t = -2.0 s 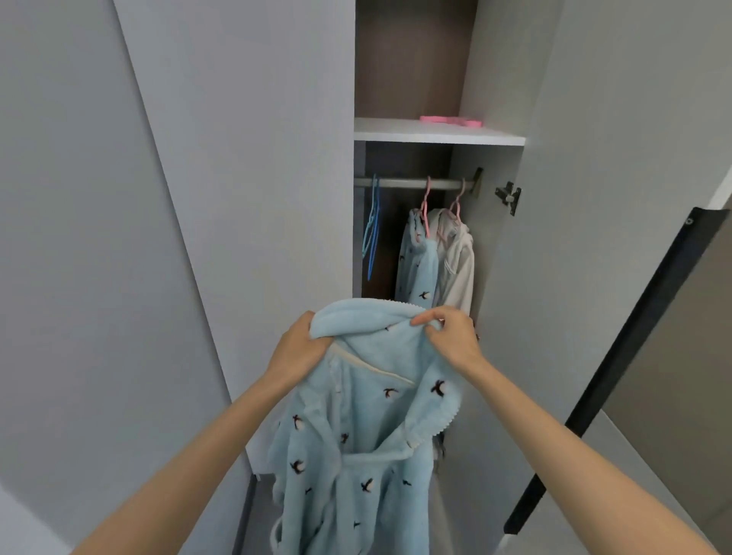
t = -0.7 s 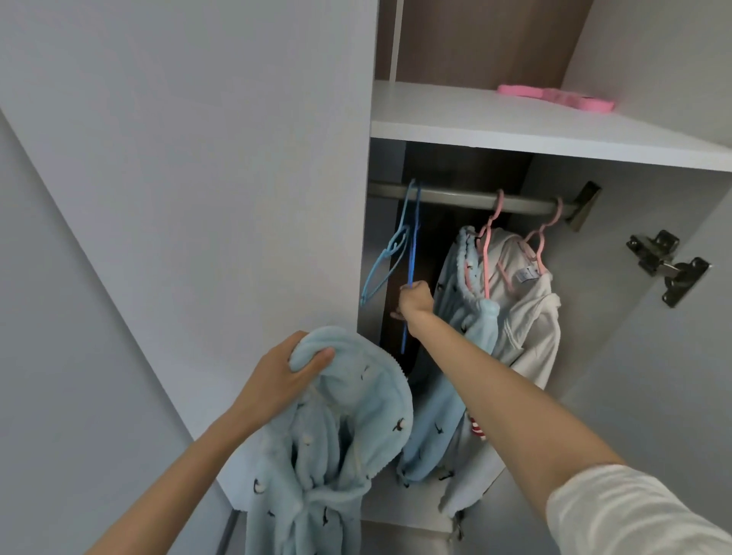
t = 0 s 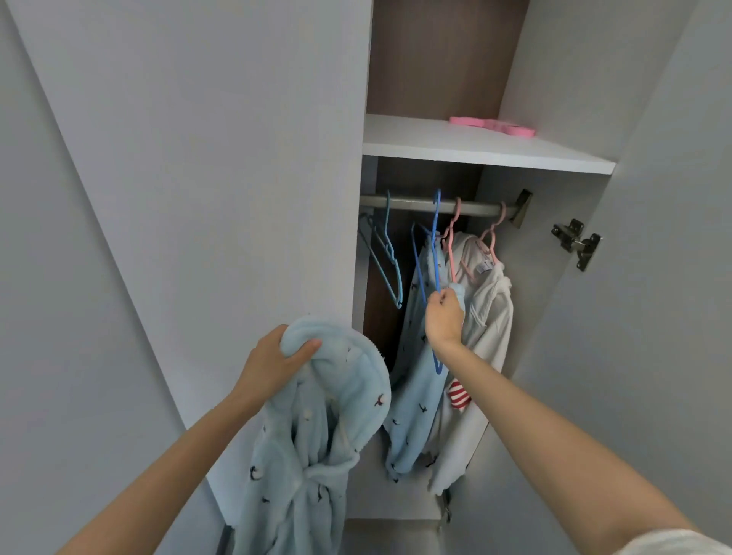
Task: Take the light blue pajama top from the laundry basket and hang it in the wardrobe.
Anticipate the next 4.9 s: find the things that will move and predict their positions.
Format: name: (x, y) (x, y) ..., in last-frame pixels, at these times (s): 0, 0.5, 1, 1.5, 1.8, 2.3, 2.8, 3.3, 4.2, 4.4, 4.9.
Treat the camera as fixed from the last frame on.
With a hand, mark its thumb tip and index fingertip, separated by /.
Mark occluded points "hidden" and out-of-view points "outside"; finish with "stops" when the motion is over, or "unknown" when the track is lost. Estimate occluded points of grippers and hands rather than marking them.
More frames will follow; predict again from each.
light blue pajama top: (311, 435) (310, 533) outside outside outside outside outside outside outside outside outside
dark blue wire hanger: (431, 280) (474, 412) outside outside outside outside outside outside outside outside outside
left hand: (317, 338)/(308, 336) (334, 389)/(327, 384) (410, 437)/(407, 464) (458, 533)/(469, 551) outside (367, 528)/(357, 510) (354, 517)/(333, 490) (372, 482)/(368, 463) (377, 497)/(349, 451) (324, 452)/(319, 443) (401, 451)/(388, 452)
right hand: (439, 296)/(432, 305) (514, 416)/(518, 474) outside outside outside outside outside outside outside (499, 552)/outside outside

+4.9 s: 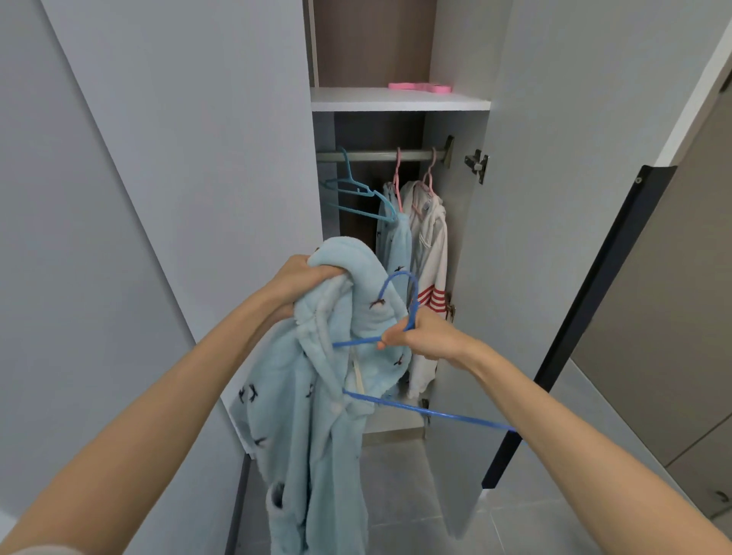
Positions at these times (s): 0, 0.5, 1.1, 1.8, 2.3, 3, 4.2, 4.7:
light blue pajama top: (318, 389) (312, 401) (333, 353) (353, 362) (365, 313) (344, 336) (354, 360) (300, 391)
dark blue wire hanger: (407, 368) (405, 369) (414, 346) (450, 343) (440, 343) (427, 337) (424, 333) (404, 355)
left hand: (345, 270)/(339, 276) (390, 274)/(395, 293) (343, 286)/(347, 287) (324, 254)/(294, 215) (307, 233)/(311, 231) (285, 242)/(281, 246) (306, 229)/(318, 217) (330, 254)/(335, 239)
right hand: (385, 336)/(380, 346) (383, 332)/(399, 345) (395, 309)/(418, 322) (448, 303)/(472, 311) (447, 308)/(473, 318) (446, 296)/(434, 300) (424, 291)/(414, 297) (397, 301)/(390, 308)

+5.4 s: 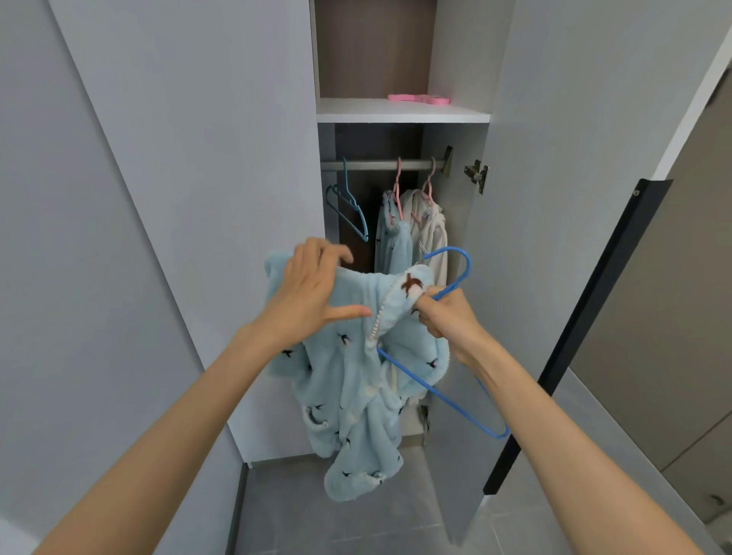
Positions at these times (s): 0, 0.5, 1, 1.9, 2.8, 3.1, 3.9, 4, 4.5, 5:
light blue pajama top: (349, 360) (333, 392) (293, 401) (308, 398) (284, 396) (287, 392) (256, 378) (253, 377) (292, 373) (310, 371)
dark blue wire hanger: (412, 338) (411, 286) (379, 279) (320, 316) (284, 303) (293, 311) (362, 319) (358, 323) (353, 330) (372, 330)
left hand: (370, 308)/(347, 262) (360, 267)/(345, 278) (318, 256)/(308, 271) (263, 314)/(250, 330) (239, 304)/(240, 313) (249, 317)/(234, 333) (316, 288)/(312, 297) (317, 287)/(313, 298) (316, 268)/(319, 285) (347, 259)/(355, 278)
right hand: (405, 295)/(438, 305) (438, 271)/(445, 271) (329, 423)/(328, 386) (441, 358)/(413, 337) (409, 343)/(402, 328) (415, 345)/(408, 335) (351, 305)/(358, 300) (346, 295)/(346, 298) (349, 279)/(342, 297) (384, 270)/(370, 273)

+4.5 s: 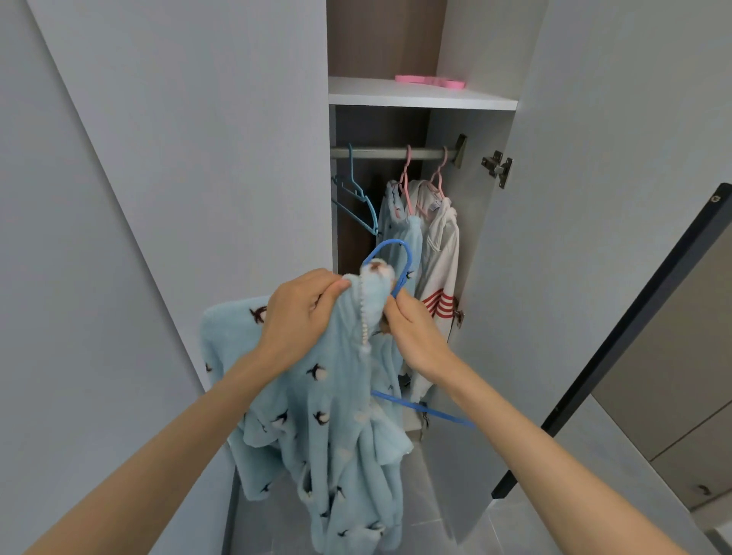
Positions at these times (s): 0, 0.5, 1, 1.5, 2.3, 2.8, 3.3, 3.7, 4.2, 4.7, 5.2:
light blue pajama top: (315, 400) (336, 399) (331, 398) (329, 405) (312, 413) (335, 418) (323, 422) (340, 422) (384, 400) (380, 391) (400, 381)
dark blue wire hanger: (383, 349) (407, 351) (408, 352) (407, 327) (373, 303) (338, 330) (333, 336) (358, 325) (377, 294) (406, 296) (426, 280)
left hand: (341, 277)/(343, 296) (377, 267)/(384, 289) (406, 308)/(395, 312) (381, 305)/(350, 303) (348, 285)/(307, 302) (309, 327)/(271, 344) (316, 324)/(271, 335) (333, 320)/(305, 319) (352, 271)/(313, 302) (315, 254)/(283, 284) (322, 272)/(320, 257)
right hand: (377, 289)/(368, 310) (421, 282)/(403, 284) (418, 276)/(414, 296) (421, 257)/(422, 263) (404, 445)/(392, 421) (479, 384)/(467, 382) (461, 386)/(477, 379) (435, 328)/(425, 291) (413, 306)/(441, 278) (423, 291)/(429, 282) (445, 278)/(470, 293)

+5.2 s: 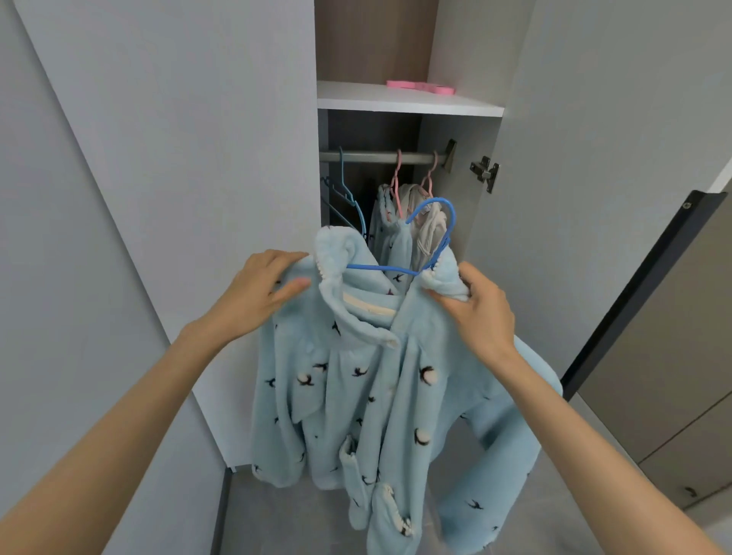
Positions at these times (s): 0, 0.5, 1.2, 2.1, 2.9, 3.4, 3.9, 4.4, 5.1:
light blue pajama top: (383, 383) (387, 384) (344, 395) (365, 350) (376, 377) (350, 353) (350, 364) (367, 399) (361, 386)
dark blue wire hanger: (409, 284) (415, 284) (398, 290) (411, 278) (384, 273) (365, 248) (346, 261) (387, 288) (376, 289)
left hand: (307, 275)/(306, 260) (288, 274)/(300, 273) (280, 260)/(281, 274) (239, 218)/(258, 213) (356, 260)/(362, 279) (343, 229)/(347, 250) (324, 240)/(331, 259) (359, 264)/(363, 278) (347, 272)/(354, 284)
right hand: (428, 282)/(453, 296) (432, 279)/(462, 291) (411, 287)/(446, 314) (422, 282)/(442, 307) (442, 270)/(452, 285) (460, 277)/(456, 262) (470, 284)/(459, 270) (437, 285)/(442, 256) (486, 308)/(476, 303)

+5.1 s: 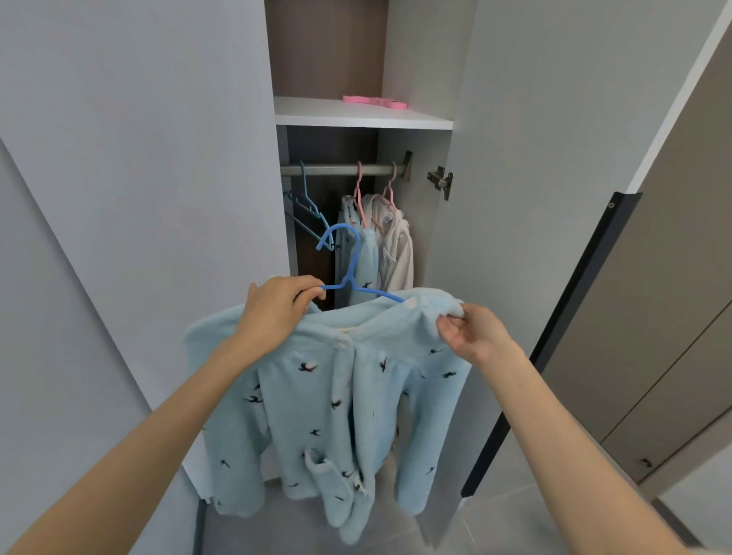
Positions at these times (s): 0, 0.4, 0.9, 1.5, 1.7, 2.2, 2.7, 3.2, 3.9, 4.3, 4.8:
light blue pajama top: (337, 395) (330, 391) (327, 402) (373, 394) (364, 398) (354, 404) (349, 410) (354, 408) (368, 400) (389, 399) (411, 348)
dark blue wire hanger: (347, 298) (340, 294) (361, 311) (388, 313) (386, 312) (368, 313) (366, 321) (375, 311) (384, 309) (387, 302) (416, 281)
left hand: (317, 283)/(324, 295) (312, 278)/(322, 287) (329, 269)/(334, 270) (302, 272)/(308, 272) (306, 274)/(315, 278) (341, 277)/(329, 296) (351, 268)/(358, 300) (324, 260)/(334, 286) (341, 294)/(352, 268) (371, 276)/(375, 280) (374, 226)/(377, 222)
right hand: (451, 308)/(442, 304) (443, 316)/(461, 281) (357, 293)/(365, 319) (387, 299)/(394, 322) (390, 290)/(398, 318) (364, 290)/(381, 319) (359, 296)/(382, 324) (370, 281)/(388, 311) (384, 286)/(388, 311) (388, 273)/(391, 301) (415, 258)/(419, 281)

